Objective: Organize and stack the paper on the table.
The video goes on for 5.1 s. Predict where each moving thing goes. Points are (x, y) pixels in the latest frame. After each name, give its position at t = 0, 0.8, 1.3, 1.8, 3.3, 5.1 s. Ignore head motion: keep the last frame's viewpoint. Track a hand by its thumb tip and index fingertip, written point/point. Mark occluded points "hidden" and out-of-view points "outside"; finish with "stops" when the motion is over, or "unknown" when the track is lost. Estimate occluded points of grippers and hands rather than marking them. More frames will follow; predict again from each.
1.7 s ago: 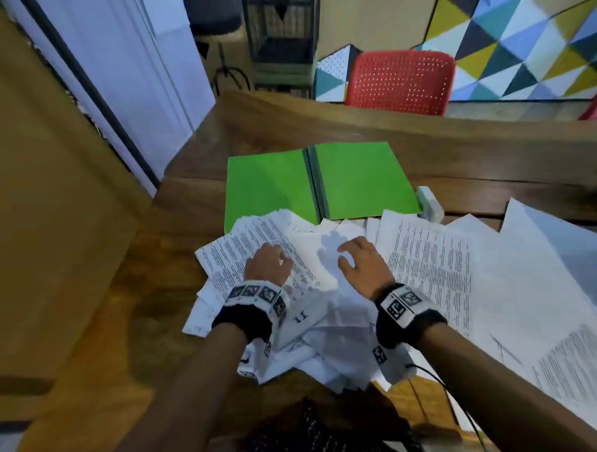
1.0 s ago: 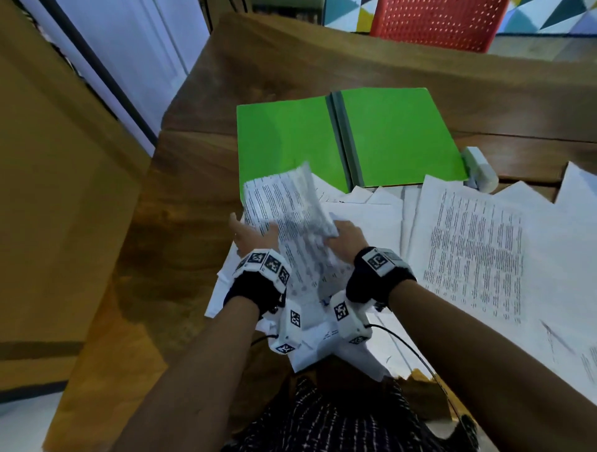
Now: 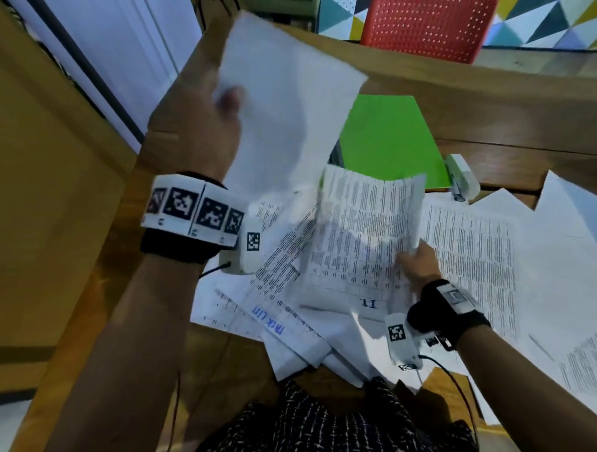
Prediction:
printed paper stack headed Task List: (359, 240) (346, 241) (330, 245) (323, 250) (397, 207) (226, 217)
left hand: (236, 75)/(216, 82) (282, 254)/(260, 243) (255, 254)/(217, 240) (189, 79)/(181, 86) (334, 141)/(331, 130) (199, 217)/(195, 214)
right hand: (401, 256)/(399, 248) (394, 256)/(393, 260) (383, 263)/(377, 257) (374, 266)/(372, 269) (477, 159)/(513, 110) (295, 250)/(298, 242)

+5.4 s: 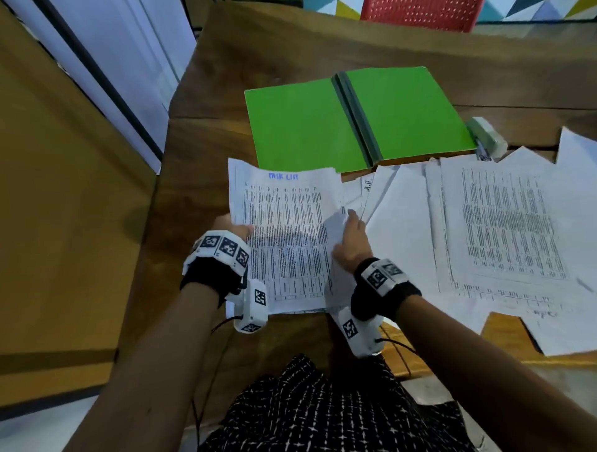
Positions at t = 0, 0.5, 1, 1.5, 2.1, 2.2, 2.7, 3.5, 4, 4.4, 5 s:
printed paper stack marked H.R.: (508, 224) (508, 224) (530, 219) (527, 220) (489, 213) (484, 218) (476, 216) (485, 248) (468, 247) (496, 234) (496, 208)
left hand: (252, 226)/(241, 221) (284, 219)/(263, 193) (403, 241)/(366, 220) (378, 135)/(406, 134) (477, 257)/(464, 254) (483, 264)/(458, 258) (408, 215)/(392, 213) (440, 202)/(430, 211) (403, 225)/(396, 228) (387, 198)/(379, 192) (507, 251)/(489, 256)
right hand: (338, 249)/(347, 216) (392, 225)/(403, 204) (462, 238)/(471, 225) (449, 251)/(435, 239) (538, 182)/(506, 201) (530, 190)/(514, 209) (512, 214)/(535, 200) (501, 223)/(515, 217) (508, 232)/(525, 227) (554, 232)/(554, 235) (539, 179)/(509, 199)

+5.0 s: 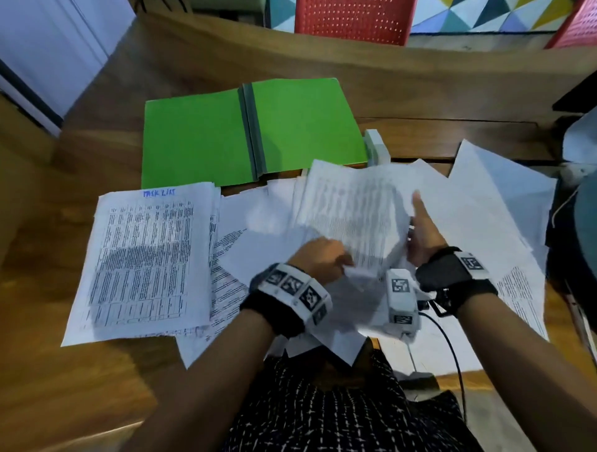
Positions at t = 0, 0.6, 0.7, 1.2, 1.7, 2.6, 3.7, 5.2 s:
printed paper stack marked H.R.: (354, 224) (376, 252) (369, 257) (359, 252) (363, 243) (320, 192) (286, 170) (153, 249)
left hand: (351, 270)/(348, 273) (281, 262)/(256, 245) (278, 253)/(265, 245) (258, 87)/(246, 78) (370, 291)/(351, 285) (281, 164)/(278, 169) (237, 155)/(220, 141) (118, 244)/(107, 247)
right hand: (403, 194)/(382, 213) (418, 237)/(426, 238) (408, 244)/(414, 246) (407, 246)/(412, 244) (384, 235)/(388, 237) (353, 228)/(363, 231) (335, 185)/(338, 156) (191, 252)/(200, 228)

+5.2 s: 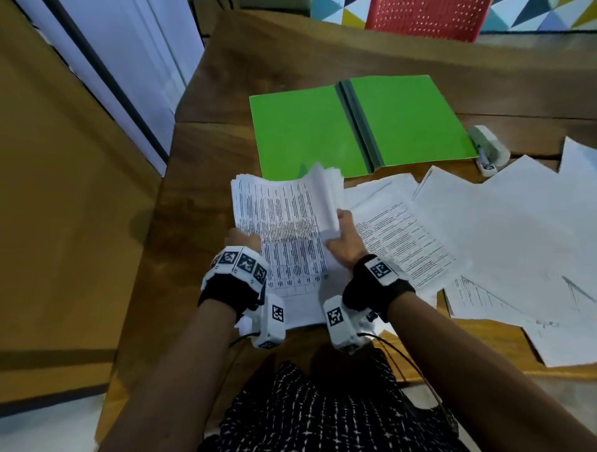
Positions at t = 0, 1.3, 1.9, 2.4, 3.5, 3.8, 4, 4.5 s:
printed paper stack headed Admin: (401, 238) (429, 244) (405, 252) (380, 254) (362, 231) (366, 233) (377, 245) (380, 234)
left hand: (255, 232)/(237, 235) (335, 250)/(310, 224) (329, 225)/(313, 238) (312, 233)/(300, 227) (317, 242)/(308, 251) (298, 235)/(292, 247) (256, 187)/(247, 195) (395, 253)/(394, 253)
right hand: (331, 241)/(333, 218) (488, 259)/(485, 264) (449, 265)/(458, 262) (435, 264)/(440, 259) (425, 213)/(403, 225) (407, 250)/(405, 248) (424, 250)/(422, 251) (423, 214)/(424, 225)

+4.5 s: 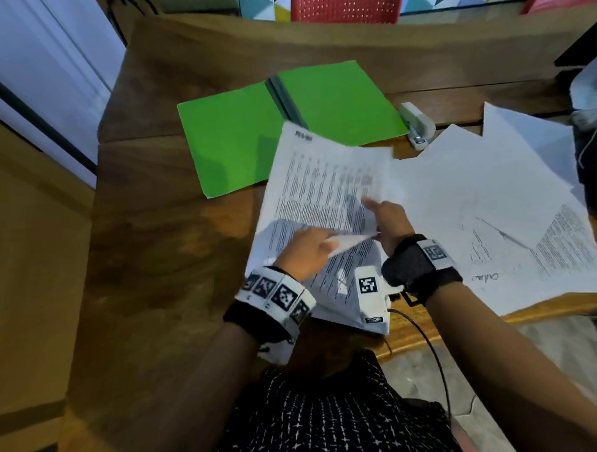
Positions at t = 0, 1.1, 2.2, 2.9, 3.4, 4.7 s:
printed paper stack headed Admin: (322, 224) (344, 120) (280, 254) (298, 257) stops
bundle of sheets with printed tables: (471, 214) (471, 214) (471, 214) (522, 189) outside (551, 179)
left hand: (335, 240)/(338, 240) (284, 162)/(263, 149) (231, 252)/(232, 254) (424, 245)/(417, 211) (453, 158)/(450, 175) (411, 195)/(375, 213)
right hand: (360, 197)/(364, 206) (388, 175)/(426, 140) (334, 253)/(335, 228) (471, 227)/(471, 195) (509, 196)/(494, 197) (475, 206)/(471, 202)

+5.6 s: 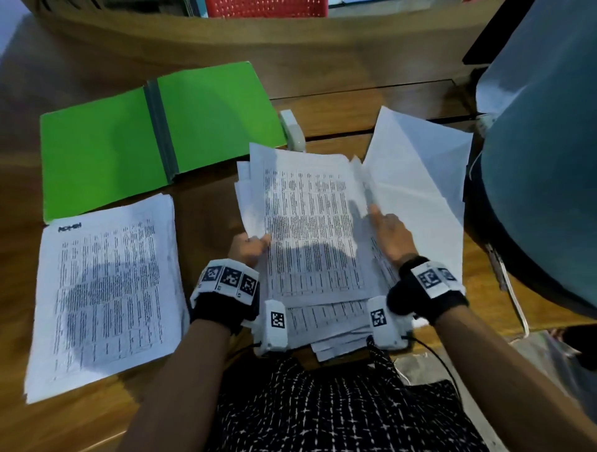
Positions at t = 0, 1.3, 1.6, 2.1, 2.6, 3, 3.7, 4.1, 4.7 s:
bundle of sheets with printed tables: (312, 233) (283, 187) (288, 179) (256, 178) (117, 168) (109, 275) (100, 287) (105, 286) (105, 286)
loose blank white sheets: (420, 191) (420, 191) (420, 191) (420, 191) (420, 191) (420, 191) (383, 228) (363, 237) (352, 257)
left hand: (269, 238)/(268, 238) (196, 109)/(203, 114) (213, 154)/(211, 142) (219, 171)/(195, 161) (54, 149)/(46, 142) (29, 249)/(40, 245) (133, 217)/(124, 205) (307, 221)/(267, 207) (282, 223)/(274, 221)
right hand: (371, 205)/(374, 226) (376, 128)/(365, 85) (370, 159)/(387, 117) (325, 165)/(333, 139) (222, 192)/(220, 192) (176, 272)/(175, 272) (274, 226)/(283, 212) (375, 226)/(399, 184) (401, 201)/(459, 202)

